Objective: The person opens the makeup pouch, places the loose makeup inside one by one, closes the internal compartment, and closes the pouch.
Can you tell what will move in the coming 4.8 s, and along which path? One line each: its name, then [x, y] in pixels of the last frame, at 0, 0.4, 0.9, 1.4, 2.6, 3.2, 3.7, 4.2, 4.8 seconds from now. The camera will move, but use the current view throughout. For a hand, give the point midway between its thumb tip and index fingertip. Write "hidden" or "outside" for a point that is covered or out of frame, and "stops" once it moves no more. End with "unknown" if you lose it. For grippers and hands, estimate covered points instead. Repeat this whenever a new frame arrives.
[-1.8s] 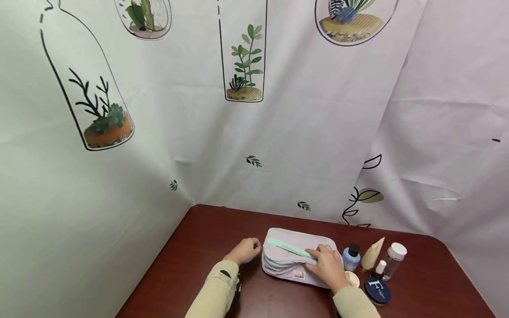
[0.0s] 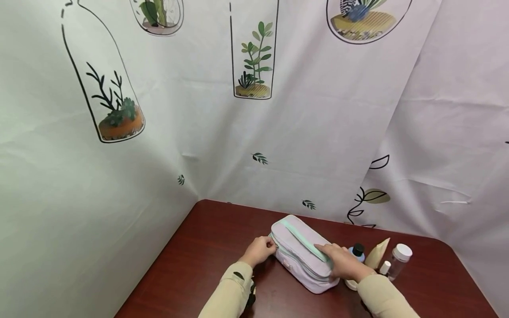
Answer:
lilac makeup pouch with mint lining: [305, 253] [304, 251] [305, 251] [305, 250] [305, 248] [301, 245] [300, 237] stops
left hand: [271, 253] [272, 251] [276, 253] [280, 257] [283, 276] [277, 267] [282, 259] [289, 261] [290, 260]
right hand: [321, 267] [319, 268] [314, 264] [308, 262] [319, 270] [316, 260] [301, 250] [295, 248] [305, 244]

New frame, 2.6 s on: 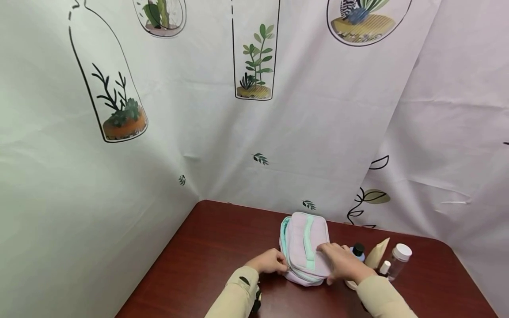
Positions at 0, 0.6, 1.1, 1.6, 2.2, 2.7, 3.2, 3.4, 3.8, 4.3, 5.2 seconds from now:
lilac makeup pouch with mint lining: [305, 248] [302, 244] [300, 237] [301, 236] [301, 236] [301, 240] [302, 260] [301, 259] [299, 252] [298, 256] [303, 263]
left hand: [283, 276] [278, 266] [283, 258] [290, 261] [290, 260] [292, 255] [273, 251] [273, 255] [280, 275] unknown
right hand: [319, 270] [317, 259] [301, 250] [295, 247] [306, 244] [311, 247] [315, 265] [316, 275] [325, 268] [329, 267] [334, 234]

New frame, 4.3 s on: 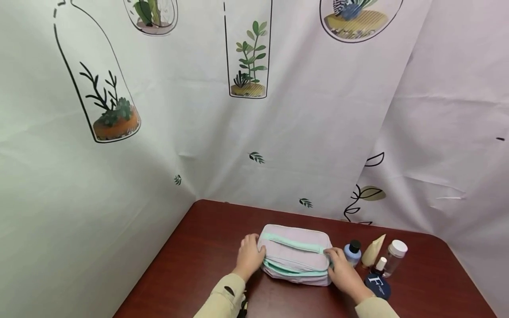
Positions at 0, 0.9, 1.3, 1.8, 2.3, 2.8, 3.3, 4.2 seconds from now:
lilac makeup pouch with mint lining: [295, 254] [299, 262] [300, 260] [305, 263] stops
small dark red bottle with white cap: [379, 268] [379, 268] [379, 268] [379, 268] [379, 268] [379, 267] [381, 264] [308, 226]
right hand: [326, 265] [330, 232] [329, 234] [348, 233] [385, 248] [384, 266] [386, 265] [313, 226]

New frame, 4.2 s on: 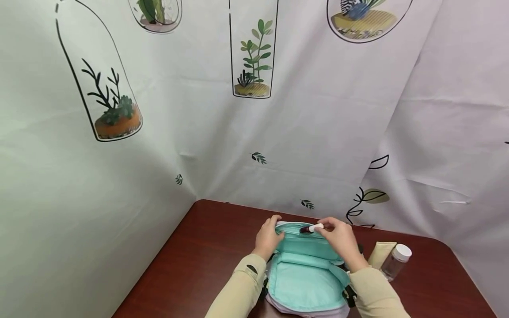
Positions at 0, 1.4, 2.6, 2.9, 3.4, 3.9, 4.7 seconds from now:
small dark red bottle with white cap: [311, 229] [281, 235] hidden hidden hidden hidden hidden
small round cream jar: [354, 280] [354, 280] [354, 280] [354, 280] [354, 280] [354, 276] [335, 252]
right hand: [316, 229] [284, 237] [294, 238] [331, 251] [366, 280] [352, 282] [331, 252]

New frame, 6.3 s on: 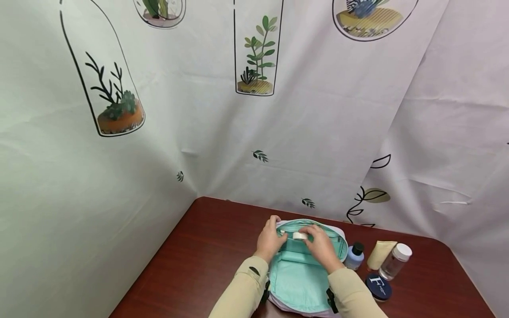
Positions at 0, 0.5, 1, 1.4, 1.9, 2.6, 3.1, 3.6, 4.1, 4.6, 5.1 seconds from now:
small round cream jar: [300, 236] [298, 246] stops
round navy compact with white F: [379, 286] [379, 286] [379, 286] [379, 286] [377, 284] [373, 285] [352, 263] [312, 235] [313, 241] [316, 244] [318, 246]
right hand: [298, 239] [300, 249] [300, 251] [321, 258] [372, 284] [366, 287] [349, 262] [312, 237] [310, 243] [312, 244] [323, 249]

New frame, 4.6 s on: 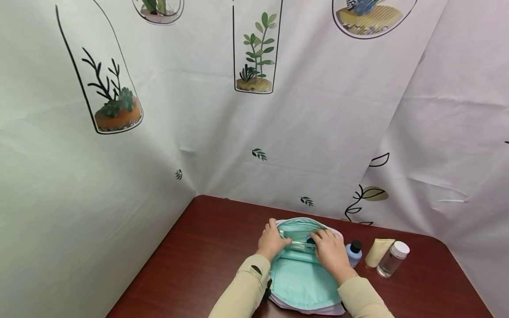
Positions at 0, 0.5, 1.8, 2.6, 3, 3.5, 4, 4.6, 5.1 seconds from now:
beige cosmetic tube: [379, 252] [379, 252] [379, 252] [379, 252] [377, 253] [374, 242] [365, 239] [307, 252] [296, 264]
right hand: [311, 242] [321, 247] [340, 243] [355, 235] [379, 242] [377, 234] [370, 225] [318, 252] [312, 266]

